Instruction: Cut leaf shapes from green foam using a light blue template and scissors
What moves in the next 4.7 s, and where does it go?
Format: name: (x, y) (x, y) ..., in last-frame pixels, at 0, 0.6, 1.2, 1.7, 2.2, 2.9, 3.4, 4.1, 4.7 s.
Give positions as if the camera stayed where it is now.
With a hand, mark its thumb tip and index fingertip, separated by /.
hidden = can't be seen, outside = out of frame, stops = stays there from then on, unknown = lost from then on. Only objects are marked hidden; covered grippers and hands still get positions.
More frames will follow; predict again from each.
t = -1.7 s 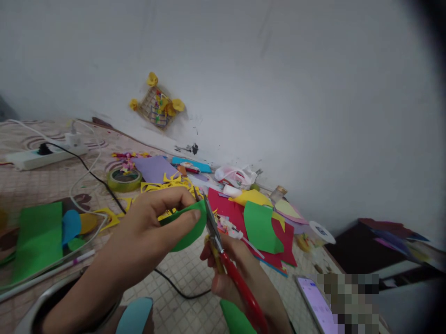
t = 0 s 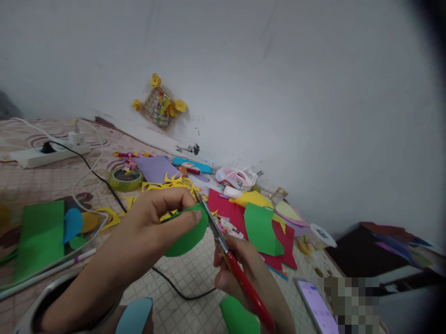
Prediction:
red and yellow handled scissors: (229, 255) (245, 268) (266, 279) (266, 282) (274, 285) (277, 282) stops
green foam leaf shape: (187, 233) (195, 249) (204, 263) (207, 271) stops
left hand: (205, 211)/(189, 226) (215, 228)/(196, 238) (228, 244)/(209, 249) (233, 249)/(211, 254) (237, 256)/(213, 258) (238, 254)/(213, 259) (238, 261)/(215, 261) (236, 258)/(212, 259) (235, 259)/(211, 261)
right hand: (206, 282)/(217, 267) (244, 318)/(226, 280) outside/(248, 291) outside/(248, 289) outside/(264, 299) outside/(278, 307) outside/(279, 309) outside/(280, 309) outside/(281, 307)

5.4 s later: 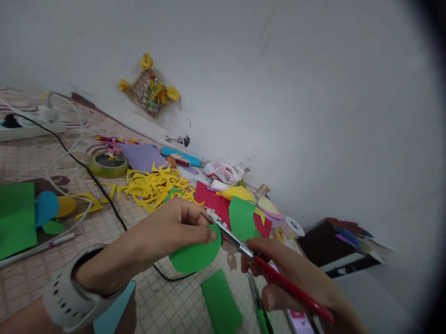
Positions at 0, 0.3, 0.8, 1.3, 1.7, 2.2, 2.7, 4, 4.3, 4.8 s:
red and yellow handled scissors: (254, 257) (255, 257) (257, 244) (243, 234) (211, 244) (183, 326) outside outside stops
green foam leaf shape: (195, 251) (196, 252) (201, 254) (191, 262) (155, 268) (52, 308) (66, 271) (68, 259) stops
left hand: (220, 236)/(203, 241) (220, 237)/(200, 241) (224, 236)/(204, 243) (200, 251)/(186, 257) (147, 251)/(137, 264) (82, 282)/(77, 279) (101, 252)/(109, 237) (95, 231)/(99, 218) (127, 241)/(124, 240) (175, 274)/(175, 279)
right hand: (270, 313)/(244, 273) (267, 313)/(252, 278) (244, 270)/(247, 264) (208, 240)/(217, 237) (179, 252)/(191, 252) outside/(183, 327) outside (204, 308)/(208, 298) (222, 312)/(219, 312) (222, 315)/(219, 329)

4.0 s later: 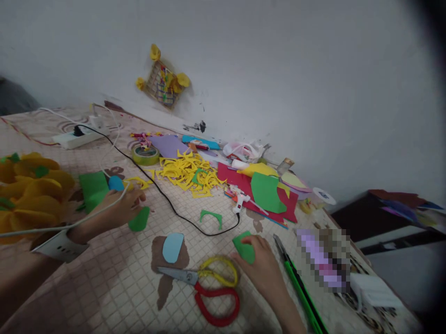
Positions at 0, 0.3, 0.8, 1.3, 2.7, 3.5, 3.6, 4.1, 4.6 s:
rectangular green foam sheet: (246, 249) (249, 252) (251, 254) (249, 256) (229, 180) (230, 172) (232, 172) (234, 174) (236, 173)
left hand: (148, 202)/(148, 193) (171, 207)/(169, 206) (210, 226)/(211, 230) (212, 236)/(212, 240) (234, 174)/(238, 177) (233, 177)/(228, 191) (231, 176)/(226, 193) (228, 178)/(222, 199) (230, 177)/(220, 199)
right hand: (236, 255)/(239, 249) (251, 260)/(249, 261) (252, 261)/(250, 270) (247, 264)/(253, 273) (248, 186)/(249, 166) (237, 174)/(240, 177) (239, 174)/(243, 182) (241, 175)/(244, 181) (239, 177)/(246, 181)

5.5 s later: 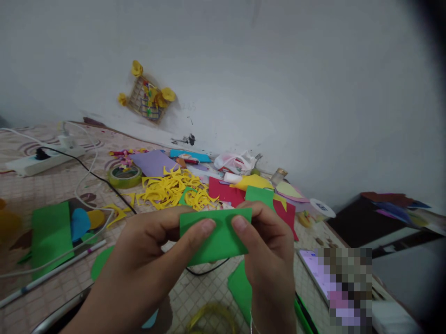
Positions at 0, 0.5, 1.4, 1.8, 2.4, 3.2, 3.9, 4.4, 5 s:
rectangular green foam sheet: (216, 236) (215, 235) (212, 208) (217, 209) (226, 202) (204, 211) (228, 229) (234, 223) (224, 233)
left hand: (214, 225)/(199, 257) (215, 225)/(204, 257) (217, 211)/(212, 209) (207, 208)/(200, 220) (221, 218)/(210, 231) (194, 188)/(186, 200) (219, 215)/(212, 231) (219, 217)/(213, 230) (220, 221)/(214, 232)
right hand: (227, 218)/(235, 227) (226, 220)/(234, 227) (224, 209)/(231, 224) (227, 209)/(233, 223) (235, 203)/(238, 218) (214, 207)/(222, 223) (227, 201)/(232, 209) (237, 198)/(245, 216) (223, 205)/(228, 219)

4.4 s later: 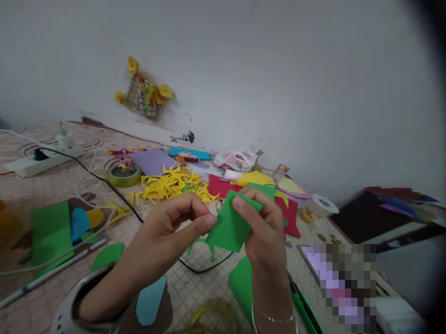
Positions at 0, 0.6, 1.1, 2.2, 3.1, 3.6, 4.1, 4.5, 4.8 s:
rectangular green foam sheet: (232, 222) (221, 232) (216, 228) (209, 245) (159, 169) (170, 178) (205, 203) (213, 204) (223, 212)
light blue leaf template: (151, 301) (151, 301) (151, 301) (151, 301) (151, 301) (143, 298) (212, 199) (211, 203) (217, 211)
left hand: (217, 215)/(210, 229) (217, 220)/(210, 231) (223, 204)/(213, 219) (213, 260)/(195, 258) (153, 166)/(143, 166) (168, 173)/(158, 174) (208, 201)/(204, 201) (213, 202)/(206, 201) (216, 204)/(212, 209)
right hand: (235, 195)/(243, 214) (220, 203)/(225, 218) (227, 232)/(230, 204) (199, 261)/(206, 222) (172, 256)/(164, 253) (159, 286)/(160, 283) (208, 203)/(221, 211) (217, 198)/(225, 193) (220, 200)/(229, 215)

